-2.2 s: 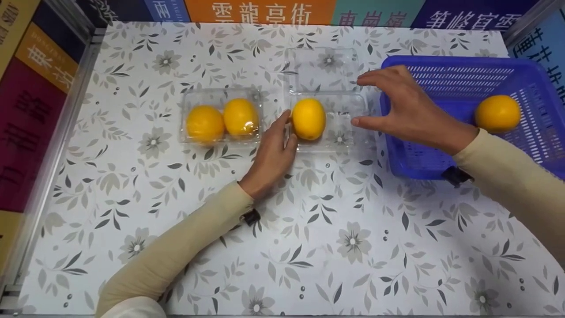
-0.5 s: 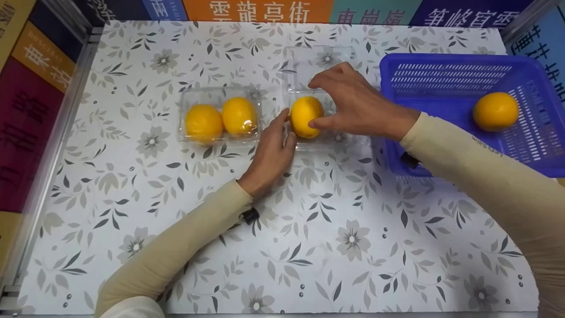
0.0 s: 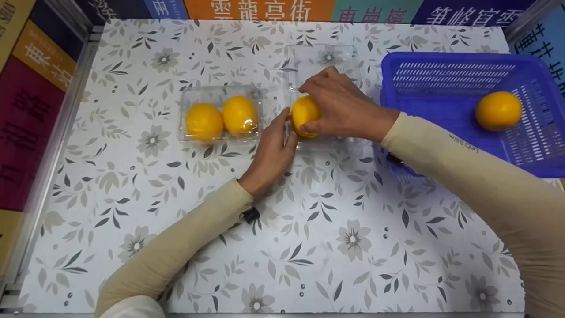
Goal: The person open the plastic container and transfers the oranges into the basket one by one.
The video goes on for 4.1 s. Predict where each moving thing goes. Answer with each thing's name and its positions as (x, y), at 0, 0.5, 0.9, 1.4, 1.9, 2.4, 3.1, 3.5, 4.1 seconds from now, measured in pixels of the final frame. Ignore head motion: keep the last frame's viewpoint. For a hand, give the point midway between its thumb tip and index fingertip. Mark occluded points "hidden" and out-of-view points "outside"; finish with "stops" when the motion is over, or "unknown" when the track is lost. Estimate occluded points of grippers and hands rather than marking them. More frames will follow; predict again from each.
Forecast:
orange: (306, 117) (306, 116) (307, 117) (309, 104) (317, 93) (348, 84) (390, 82) (416, 79) (440, 84)
right hand: (306, 107) (310, 112) (313, 113) (320, 102) (328, 92) (357, 86) (396, 81) (422, 78) (450, 83)

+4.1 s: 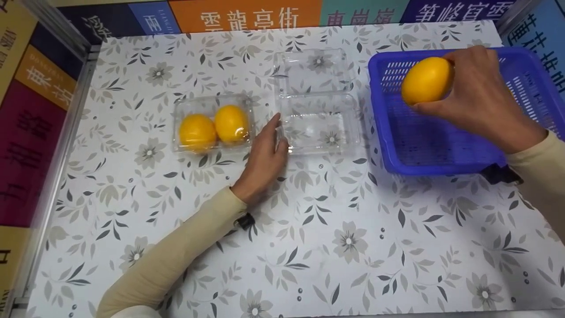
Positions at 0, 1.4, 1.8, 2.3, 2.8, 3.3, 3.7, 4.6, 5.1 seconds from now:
orange: (427, 82) (444, 101) (451, 106) (457, 107) (457, 106) (452, 103) (452, 102) (441, 104) (440, 104)
right hand: (436, 80) (454, 101) (461, 106) (467, 105) (464, 104) (461, 101) (458, 98) (446, 98) (446, 99)

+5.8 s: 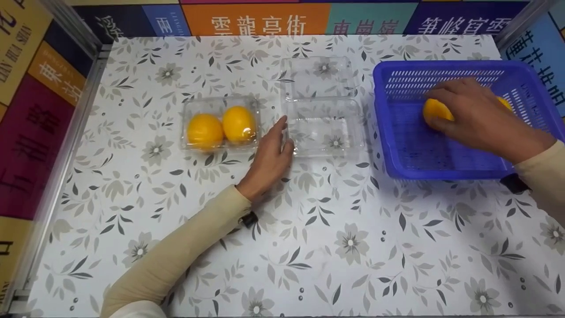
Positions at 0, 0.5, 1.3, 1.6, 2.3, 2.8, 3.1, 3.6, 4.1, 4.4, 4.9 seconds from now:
right hand: (431, 105) (406, 110) (345, 152) (335, 158) (317, 167) (303, 169) (296, 170) (292, 168) (287, 166) (283, 161) (277, 154)

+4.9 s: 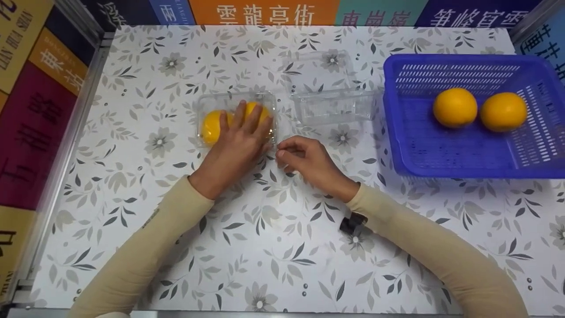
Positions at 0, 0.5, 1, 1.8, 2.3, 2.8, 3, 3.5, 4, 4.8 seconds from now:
right hand: (283, 149) (276, 146) (272, 145) (275, 142) (278, 140) (279, 138) (279, 139) (279, 140) (280, 138) (276, 136)

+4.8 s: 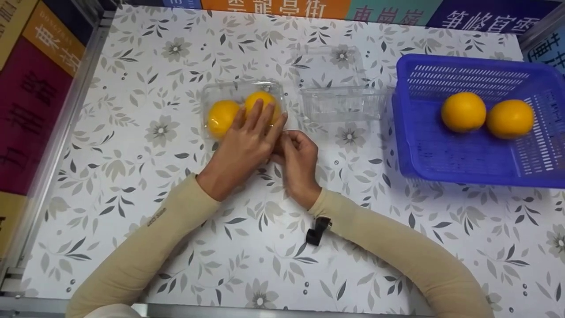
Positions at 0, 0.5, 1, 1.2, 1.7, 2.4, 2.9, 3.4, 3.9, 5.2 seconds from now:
left hand: (280, 119) (267, 118) (253, 116) (249, 119) (236, 124) (226, 127) (216, 127) stops
right hand: (283, 131) (282, 132) (282, 132) (282, 132) (282, 133) (282, 133) (282, 133) (273, 138) (245, 147) (218, 139)

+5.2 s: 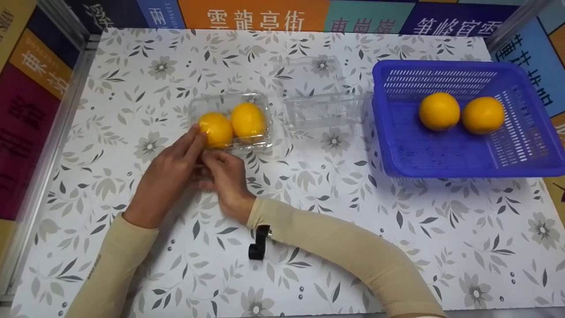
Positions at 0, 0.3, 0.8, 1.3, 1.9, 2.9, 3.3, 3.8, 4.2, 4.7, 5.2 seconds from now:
clear plastic clamshell container: (230, 122) (230, 121) (231, 120) (231, 122) (231, 121) (232, 121) (232, 121) (232, 119) (231, 112) (228, 102) (226, 101)
left hand: (205, 142) (204, 142) (204, 142) (204, 137) (203, 135) (213, 134) (212, 135) (197, 108) (190, 82) (188, 61) (188, 67)

